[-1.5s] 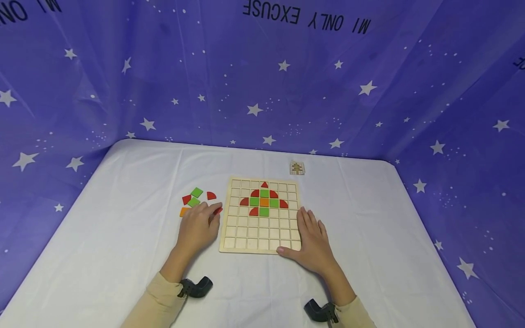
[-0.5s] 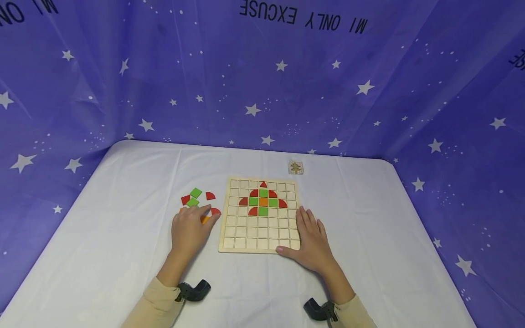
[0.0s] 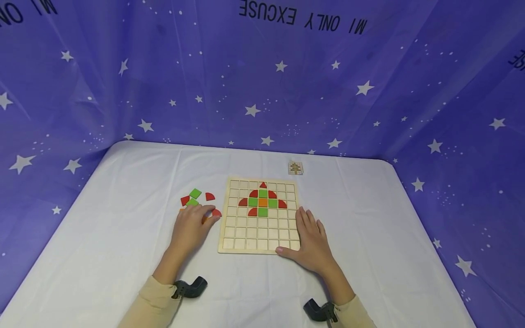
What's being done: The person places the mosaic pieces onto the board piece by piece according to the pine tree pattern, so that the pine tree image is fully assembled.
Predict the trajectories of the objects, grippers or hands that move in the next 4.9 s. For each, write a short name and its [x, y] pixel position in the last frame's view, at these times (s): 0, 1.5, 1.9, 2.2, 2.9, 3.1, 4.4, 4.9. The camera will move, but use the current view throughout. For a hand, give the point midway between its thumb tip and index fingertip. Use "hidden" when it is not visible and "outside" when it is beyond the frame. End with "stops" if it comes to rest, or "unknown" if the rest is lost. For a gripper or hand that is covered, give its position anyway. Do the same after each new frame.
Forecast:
red quarter-circle tile: [217, 213] [268, 213] [269, 213] stops
left hand: [215, 214] [268, 214] [269, 214] [272, 214] [272, 212] [272, 213] [262, 215] [248, 210]

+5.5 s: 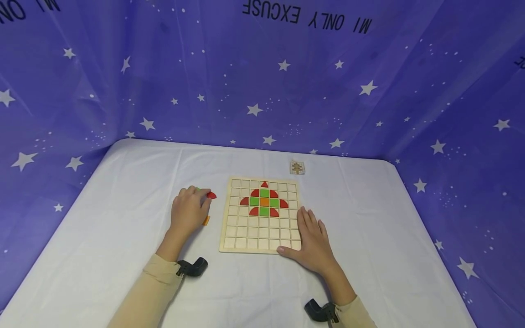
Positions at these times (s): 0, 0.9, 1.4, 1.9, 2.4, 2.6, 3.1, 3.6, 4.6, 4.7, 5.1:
red quarter-circle tile: [212, 196] [212, 200] [237, 217] [244, 223] stops
left hand: [207, 196] [211, 202] [236, 221] [244, 227] [244, 224] [245, 224] [244, 223] [242, 222] [199, 209] stops

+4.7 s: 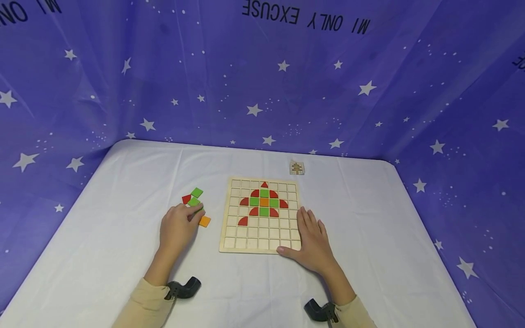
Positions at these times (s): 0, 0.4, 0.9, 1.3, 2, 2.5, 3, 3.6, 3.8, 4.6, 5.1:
green square tile: [199, 211] [199, 211] [200, 211] [215, 213] [251, 223] stops
left hand: [200, 210] [199, 212] [199, 212] [216, 214] [252, 226] [253, 226] [254, 224] [254, 223] [254, 223] [239, 219] [207, 228]

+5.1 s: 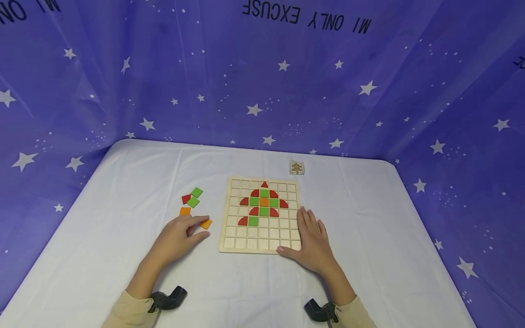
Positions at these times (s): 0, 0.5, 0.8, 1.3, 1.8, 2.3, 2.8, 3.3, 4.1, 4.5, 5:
orange square tile: [206, 223] [206, 225] [205, 226] [205, 226] [239, 222] [261, 223] stops
left hand: [207, 228] [204, 227] [204, 228] [205, 230] [239, 226] [261, 226] [264, 226] [264, 224] [263, 223] [234, 208] [195, 204]

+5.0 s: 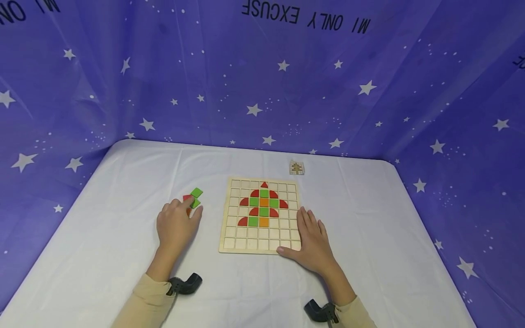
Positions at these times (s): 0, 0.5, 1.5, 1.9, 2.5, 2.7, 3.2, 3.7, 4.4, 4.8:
green square tile: [196, 203] [197, 205] [253, 219] [271, 226] [275, 225] stops
left hand: [194, 204] [194, 206] [254, 220] [272, 228] [276, 227] [275, 226] [276, 225] [276, 225] [231, 204] [184, 196]

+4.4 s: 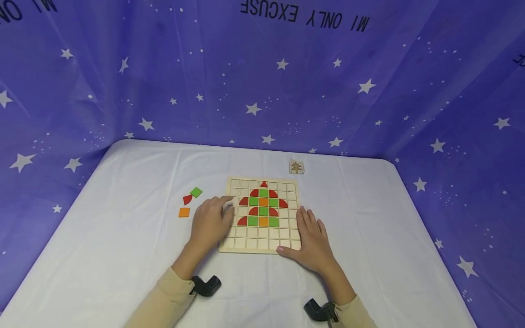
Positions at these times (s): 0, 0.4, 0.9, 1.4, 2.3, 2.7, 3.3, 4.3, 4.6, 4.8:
red quarter-circle tile: [187, 200] [187, 200] [188, 195] [189, 200] [190, 199] [181, 195] [180, 198] [213, 203] [241, 214] [264, 221]
left hand: [230, 204] [183, 196] [184, 199] [184, 200] [189, 200] [179, 195] [177, 197] [212, 204] [240, 213] [265, 221]

